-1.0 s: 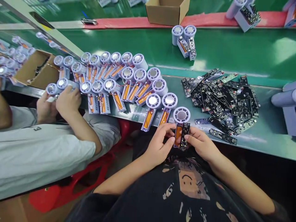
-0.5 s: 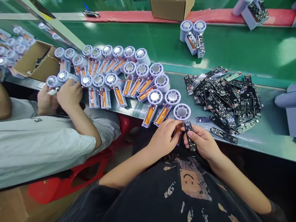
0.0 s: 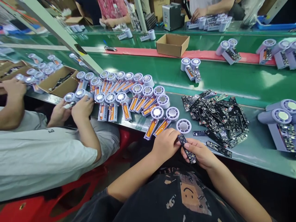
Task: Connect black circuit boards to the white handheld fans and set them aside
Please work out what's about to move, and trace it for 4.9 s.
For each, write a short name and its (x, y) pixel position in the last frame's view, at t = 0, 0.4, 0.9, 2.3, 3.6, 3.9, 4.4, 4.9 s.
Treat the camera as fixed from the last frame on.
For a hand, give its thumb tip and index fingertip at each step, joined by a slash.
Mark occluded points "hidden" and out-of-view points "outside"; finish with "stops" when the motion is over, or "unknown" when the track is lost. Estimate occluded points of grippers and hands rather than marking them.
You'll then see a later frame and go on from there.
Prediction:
black circuit board: (186, 149) (187, 150) (191, 148) (187, 147) (187, 146) (187, 146) (191, 147) (192, 139)
left hand: (180, 139)/(179, 136) (178, 137)/(179, 136) (175, 135)/(178, 135) (177, 133)/(174, 139) (177, 131)/(187, 121) (178, 129)/(188, 123) (177, 134)/(190, 123) (180, 132)/(184, 126)
right hand: (184, 144)/(178, 146) (184, 143)/(177, 146) (188, 140)/(182, 145) (183, 142)/(181, 148) (184, 140)/(182, 146) (185, 140)/(183, 147) (186, 141)/(187, 149) (190, 141)/(187, 134)

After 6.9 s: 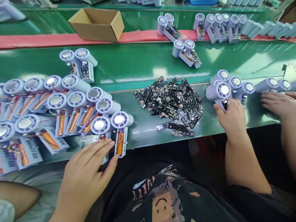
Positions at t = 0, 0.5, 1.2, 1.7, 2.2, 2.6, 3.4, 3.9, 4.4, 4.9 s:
white handheld fan: (221, 96) (208, 96) stops
black circuit board: (226, 105) (214, 105) stops
white handheld fan: (121, 129) (123, 127) (131, 122) (131, 122) (131, 122) (130, 125) (123, 133) (131, 132) stops
black circuit board: (164, 126) (164, 126) (163, 122) (165, 105) (134, 145) (126, 138) (118, 141) (125, 143) (119, 140) (120, 148)
left hand: (114, 157)/(117, 138) (130, 148)/(126, 135) (138, 149)/(138, 140) (141, 148)/(143, 140) (131, 138)/(139, 134) (132, 135)/(132, 129) (130, 138)/(131, 135) (126, 141)/(130, 137) (128, 137)/(129, 141) (124, 149)/(127, 138)

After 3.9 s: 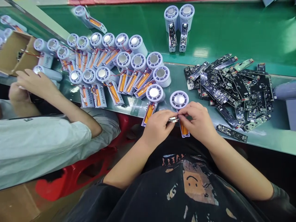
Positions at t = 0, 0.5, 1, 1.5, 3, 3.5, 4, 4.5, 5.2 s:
white handheld fan: (181, 111) (181, 111) (181, 111) (179, 110) (182, 112) (181, 115) stops
black circuit board: (172, 119) (167, 115) (166, 122) (169, 122) (176, 120) (175, 117) (171, 117) (167, 117) (167, 123)
left hand: (173, 118)/(177, 115) (176, 114)/(174, 119) (169, 124)/(173, 115) (168, 123)/(175, 113) (176, 125)/(185, 119) (180, 122)/(185, 118) (180, 121)/(184, 120) (171, 121)/(176, 119) (175, 122)/(175, 121)
right hand: (180, 114)/(176, 117) (179, 116)/(175, 118) (179, 115)/(177, 118) (176, 115)/(178, 123) (191, 125)/(188, 124) (190, 124)/(184, 124) (184, 120)/(179, 120) (186, 119)/(180, 117) (178, 122)/(178, 126)

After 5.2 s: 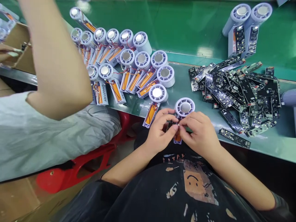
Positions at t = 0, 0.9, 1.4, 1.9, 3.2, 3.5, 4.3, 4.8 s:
black circuit board: (169, 125) (173, 124) hidden hidden (171, 121) (172, 119) (171, 126) (171, 123)

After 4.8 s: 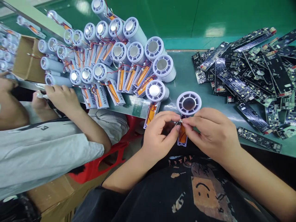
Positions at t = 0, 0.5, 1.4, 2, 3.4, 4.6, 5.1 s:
white handheld fan: (187, 115) (185, 114) (186, 111) (190, 114) (184, 108) (181, 110) (184, 109)
black circuit board: (173, 125) (171, 128) (183, 133) (196, 141) (196, 131) (197, 129) (194, 130)
left hand: (178, 125)/(180, 120) (180, 127)/(183, 123) (182, 160)/(186, 115) (193, 129)/(193, 119) (178, 113)/(199, 94) (176, 119)/(181, 109) (179, 122)/(181, 118)
right hand: (185, 122)/(184, 127) (186, 122)/(182, 126) (178, 144)/(190, 146) (191, 137)/(190, 144) (190, 121)/(189, 134) (189, 120)/(190, 132) (186, 121)/(188, 132)

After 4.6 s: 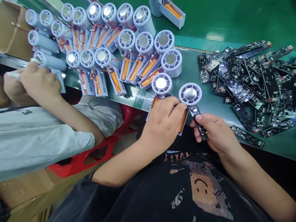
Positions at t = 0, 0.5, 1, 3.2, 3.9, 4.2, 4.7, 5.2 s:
white handheld fan: (187, 104) (188, 105) (186, 107) outside outside stops
black circuit board: (199, 123) (197, 124) (200, 121) outside outside stops
white handheld fan: (167, 10) (167, 10) (167, 10) (167, 10) (167, 10) (228, 13) (237, 86) (220, 114)
black circuit board: (245, 118) (245, 118) (245, 118) (245, 118) (245, 118) (242, 121) (259, 132) (253, 135)
left hand: (180, 113)/(186, 104) (182, 116)/(183, 114) (180, 104)/(203, 95) (177, 118)/(204, 103) (198, 85)/(209, 69) (225, 14)/outside (244, 79)/(242, 79) (216, 136)/(230, 130)
right hand: (192, 114)/(191, 126) (189, 115)/(189, 126) (192, 113)/(191, 112) outside outside (246, 140)/(241, 131) (275, 137)/(261, 133) (259, 140)/(252, 136)

